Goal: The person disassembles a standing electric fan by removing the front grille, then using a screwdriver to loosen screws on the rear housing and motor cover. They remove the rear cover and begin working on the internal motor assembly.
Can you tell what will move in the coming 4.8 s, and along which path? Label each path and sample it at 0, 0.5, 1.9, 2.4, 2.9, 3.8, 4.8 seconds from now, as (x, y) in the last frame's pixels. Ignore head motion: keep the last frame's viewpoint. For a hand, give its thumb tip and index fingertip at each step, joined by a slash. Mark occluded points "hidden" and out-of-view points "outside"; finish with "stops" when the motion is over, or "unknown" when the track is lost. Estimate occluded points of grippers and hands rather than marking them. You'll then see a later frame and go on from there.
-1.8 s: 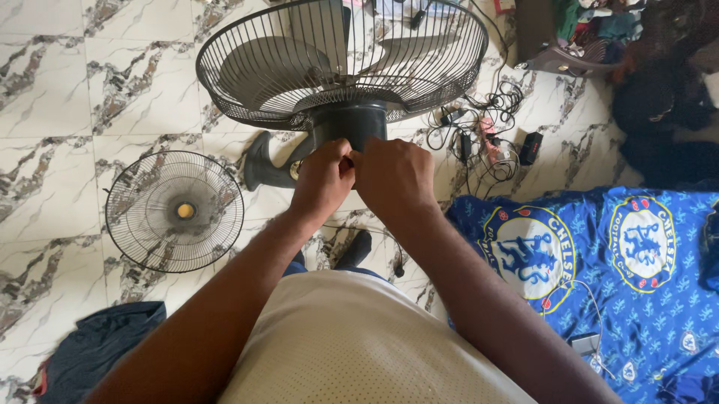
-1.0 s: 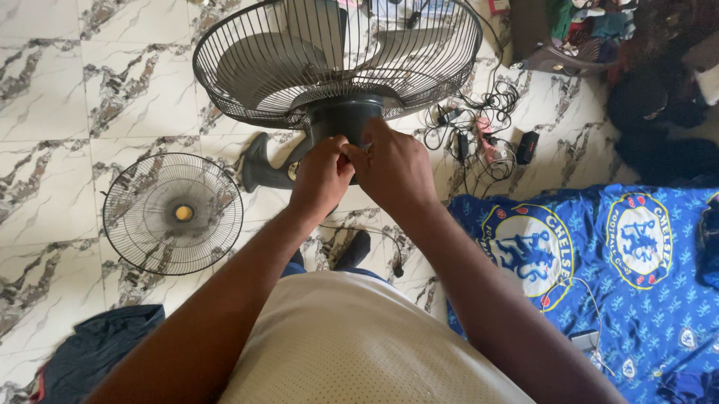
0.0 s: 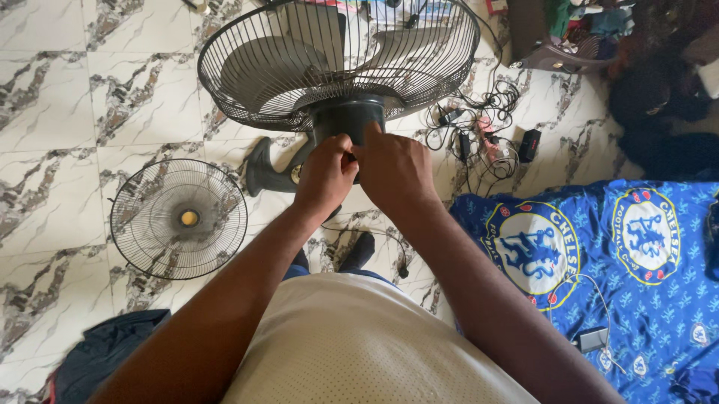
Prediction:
small black fan knob: hidden hidden hidden (353, 155) (352, 149) (350, 140) (316, 200)
left hand: (356, 161)/(350, 153) (353, 159)/(349, 155) (359, 160)/(354, 143) (356, 160)/(355, 147) (349, 152)/(355, 145) (355, 146)/(355, 135) (322, 203)/(306, 198)
right hand: (355, 150)/(373, 143) (352, 152)/(374, 136) (371, 159)/(359, 154) (371, 161)/(364, 142) (353, 155)/(367, 147) (376, 145)/(383, 136) (382, 189)/(358, 181)

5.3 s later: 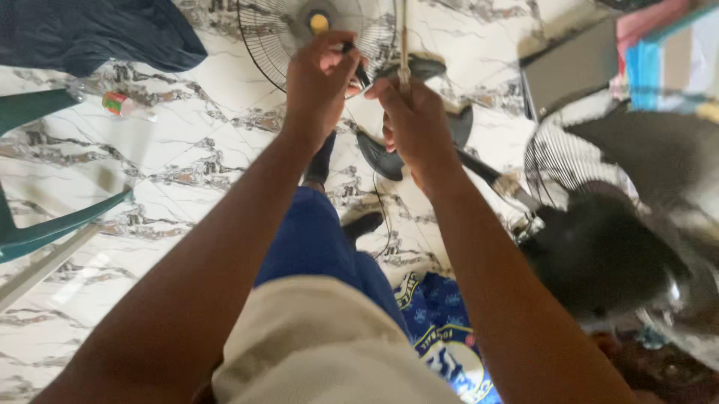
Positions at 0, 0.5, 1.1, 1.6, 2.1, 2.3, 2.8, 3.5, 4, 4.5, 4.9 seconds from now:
clear-handled screwdriver: (403, 62) (352, 19) (336, 19) (332, 27) (337, 24) (358, 27) (446, 102) (539, 220) (554, 225) (562, 218) (564, 213)
small black fan knob: (357, 66) outside outside outside (423, 43) stops
left hand: (355, 54)/(356, 38) (319, 14)/(318, 7) (316, 33)/(313, 33) (316, 42)/(312, 44) (310, 54)/(306, 58) (323, 68)/(322, 72) (393, 94)/(389, 98) (646, 117)/(590, 77) (590, 175)/(640, 95) (580, 169)/(605, 123) (593, 173)/(652, 86)
right hand: (381, 89)/(370, 97) (344, 30)/(338, 34) (330, 28)/(328, 33) (328, 37)/(327, 40) (335, 34)/(335, 43) (353, 38)/(350, 46) (425, 109)/(422, 115) (517, 231)/(519, 225) (534, 239)/(533, 239) (547, 229)/(549, 231) (546, 222)/(550, 226)

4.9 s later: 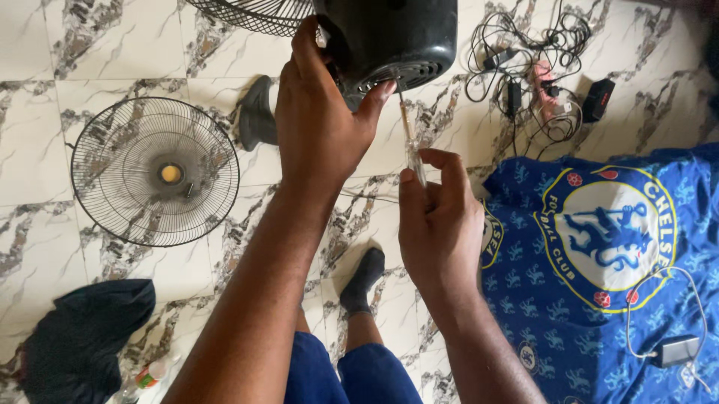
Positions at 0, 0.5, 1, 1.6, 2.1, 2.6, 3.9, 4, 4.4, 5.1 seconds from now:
clear-handled screwdriver: (411, 148) (422, 144) (423, 146) (421, 145) (425, 139) (420, 150) (422, 128) (423, 123) (417, 142) (408, 119)
left hand: (390, 88)/(306, 18) (396, 82)/(331, 45) (386, 87)/(365, 95) (387, 80)/(364, 76) (399, 89)/(341, 46) (398, 97)/(315, 30) (430, 75)/outside (425, 77)/outside (427, 73)/outside (424, 73)/outside
right hand: (410, 175)/(422, 165) (422, 168)/(421, 164) (424, 166)/(426, 159) (433, 166)/(401, 160) (434, 158)/(431, 158) (430, 170)/(425, 165) (438, 135)/(411, 127) (432, 132)/(416, 125) (438, 127)/(403, 134) (415, 131)/(390, 134)

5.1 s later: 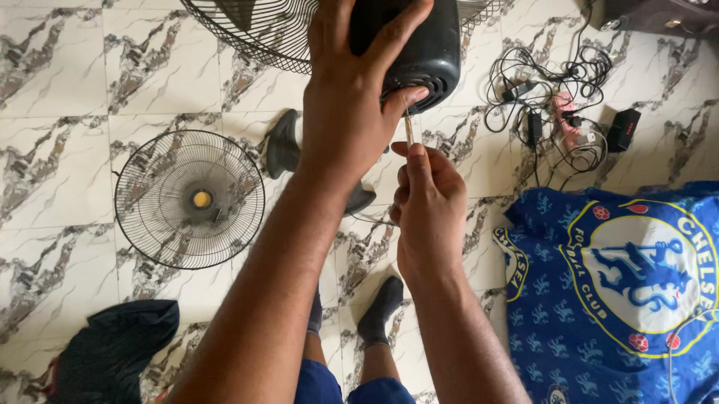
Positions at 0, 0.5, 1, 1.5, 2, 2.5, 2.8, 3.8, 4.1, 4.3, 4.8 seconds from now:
clear-handled screwdriver: (410, 137) (411, 137) (410, 158) (408, 160) (409, 139) (404, 171) (418, 155) (410, 154) (410, 146) (409, 154) (410, 134)
left hand: (426, 93)/(418, 13) (422, 99)/(423, 10) (416, 101)/(427, 9) stops
right hand: (417, 148)/(393, 151) (417, 152)/(393, 144) (422, 151)/(393, 148) (421, 149)/(404, 149) (407, 149)/(403, 153) (412, 171)/(416, 158) (418, 162)/(438, 153) (430, 152)/(401, 155) (407, 151)/(409, 157) (421, 146)/(400, 155) (415, 142)/(398, 146)

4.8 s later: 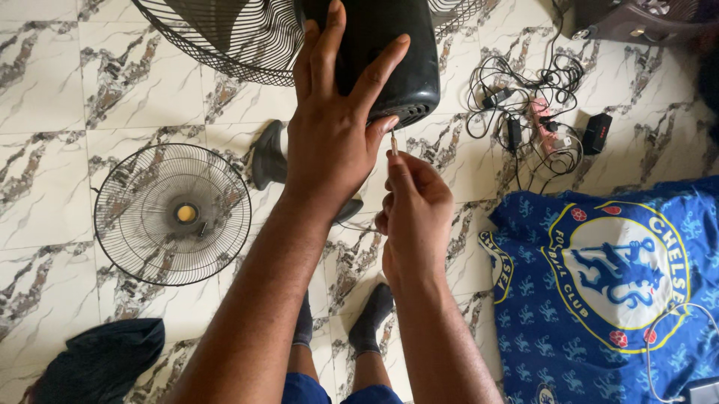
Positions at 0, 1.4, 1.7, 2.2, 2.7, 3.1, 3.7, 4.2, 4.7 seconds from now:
clear-handled screwdriver: (394, 150) (395, 160) (394, 170) (389, 179) (404, 165) (396, 168) (401, 163) (409, 172) (427, 161)
right hand: (400, 158)/(384, 161) (397, 161)/(384, 161) (407, 160)/(391, 168) (394, 183)/(390, 172) (409, 174)/(414, 166) (405, 176)/(379, 186) (417, 167)/(390, 184) (431, 157)/(393, 170) (422, 155)/(427, 159)

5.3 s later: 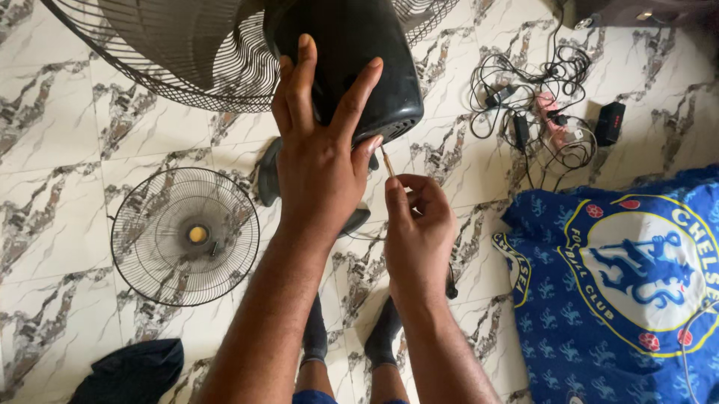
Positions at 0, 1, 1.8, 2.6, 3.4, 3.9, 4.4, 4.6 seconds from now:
clear-handled screwdriver: (391, 172) (387, 181) (389, 175) (388, 175) (398, 197) (403, 201) (378, 216) hidden
black plastic motor cover: (345, 70) (345, 70) (345, 70) (348, 82) (355, 103) (354, 106) (352, 113) (359, 124)
left hand: (381, 138)/(377, 68) (381, 142)/(375, 75) (381, 141)/(373, 78) (353, 84)/(276, 74) (360, 94)/(322, 115) (360, 104)/(312, 121) (378, 128)/(295, 117) (393, 157)/(298, 127)
right hand: (396, 184)/(390, 186) (399, 183)/(371, 201) (394, 180)/(381, 185) (384, 187)/(380, 177) (388, 207)/(383, 191) (398, 216)/(395, 209) (390, 174)/(370, 156) (390, 151)/(353, 141)

